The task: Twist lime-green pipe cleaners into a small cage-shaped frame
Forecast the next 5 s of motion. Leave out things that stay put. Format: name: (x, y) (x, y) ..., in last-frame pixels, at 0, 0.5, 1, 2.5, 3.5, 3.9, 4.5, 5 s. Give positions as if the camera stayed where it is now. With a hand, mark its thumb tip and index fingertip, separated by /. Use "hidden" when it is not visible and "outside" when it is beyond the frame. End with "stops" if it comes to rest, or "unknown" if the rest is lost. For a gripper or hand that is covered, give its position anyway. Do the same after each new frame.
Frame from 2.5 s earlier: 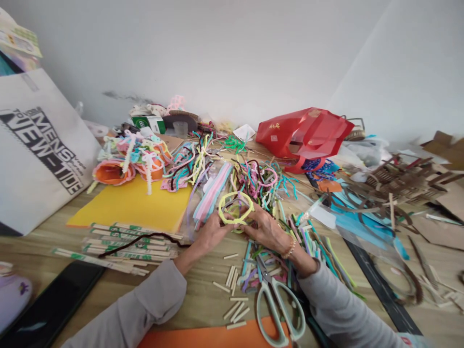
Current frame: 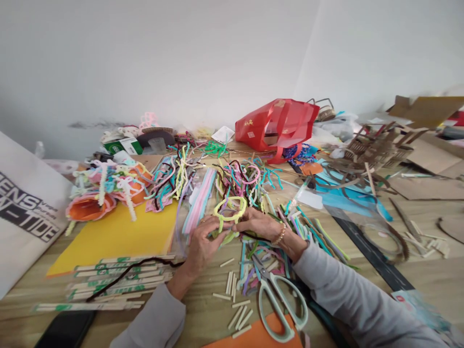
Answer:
left hand: (229, 230)/(232, 228) (227, 229)/(227, 232) (228, 229)/(226, 227) (226, 232)/(228, 233) (225, 224)/(228, 231) (222, 227)/(222, 235) (223, 229)/(222, 237) (225, 227)/(226, 228)

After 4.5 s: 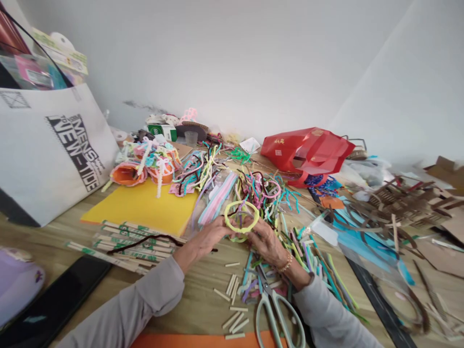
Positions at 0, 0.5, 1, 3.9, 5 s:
left hand: (240, 230)/(236, 237) (241, 229)/(241, 230) (238, 230)/(241, 230) (237, 218)/(237, 222) unknown
right hand: (246, 233)/(237, 231) (246, 228)/(237, 223) (245, 229)/(244, 235) (254, 222)/(255, 216) (262, 219)/(257, 215)

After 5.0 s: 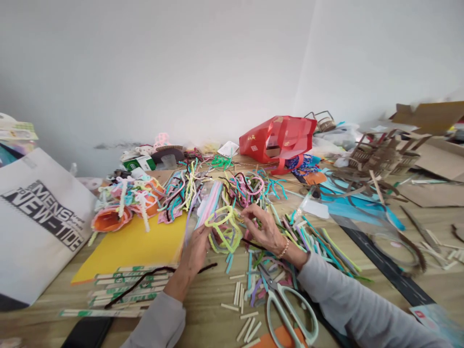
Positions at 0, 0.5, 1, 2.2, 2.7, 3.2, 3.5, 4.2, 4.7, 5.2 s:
right hand: (246, 221)/(240, 218) (240, 237)/(233, 221) (238, 238)/(234, 234) (235, 239)/(224, 232) (235, 239)/(231, 238) (236, 239)/(231, 241) (236, 237)/(231, 238) (236, 238)/(229, 237) (234, 237)/(229, 237) (240, 220)/(239, 225)

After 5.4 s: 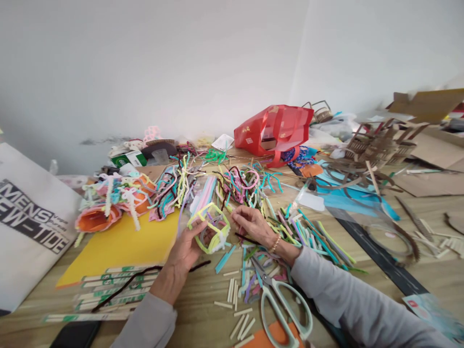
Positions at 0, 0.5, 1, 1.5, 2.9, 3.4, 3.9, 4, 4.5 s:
lime-green pipe cleaner cage frame: (209, 228) (215, 233) (217, 239) (213, 232) stops
left hand: (210, 223)/(208, 218) (218, 230)/(214, 229) (221, 234)/(217, 233) (210, 227)/(207, 223) (223, 234)/(222, 231) (222, 231)/(218, 233) (214, 226)/(212, 227) (215, 227)/(212, 228) (216, 229)/(215, 230)
right hand: (233, 216)/(233, 221) (230, 226)/(224, 226) (229, 229)/(223, 228) (235, 215)/(232, 215) (226, 235)/(228, 239) (225, 234)/(227, 236) (257, 186)/(257, 194) (261, 182)/(262, 190) (254, 237)/(252, 245)

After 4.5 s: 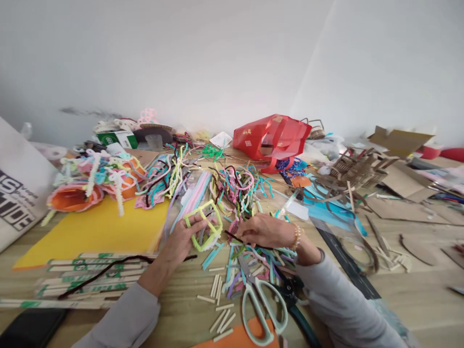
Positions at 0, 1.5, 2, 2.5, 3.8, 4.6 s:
short lime-green pipe cleaner piece: hidden (256, 215) (230, 218) hidden (211, 219) (209, 222)
right hand: (245, 236)/(242, 243) (262, 224)/(264, 228) (239, 220)/(233, 226) (211, 231)/(210, 225) (220, 224)/(219, 227) (216, 225)/(215, 232)

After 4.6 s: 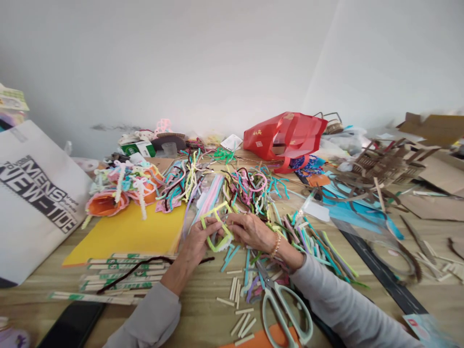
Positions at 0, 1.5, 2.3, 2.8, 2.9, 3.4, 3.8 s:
lime-green pipe cleaner cage frame: (218, 226) (218, 223) (217, 215) stops

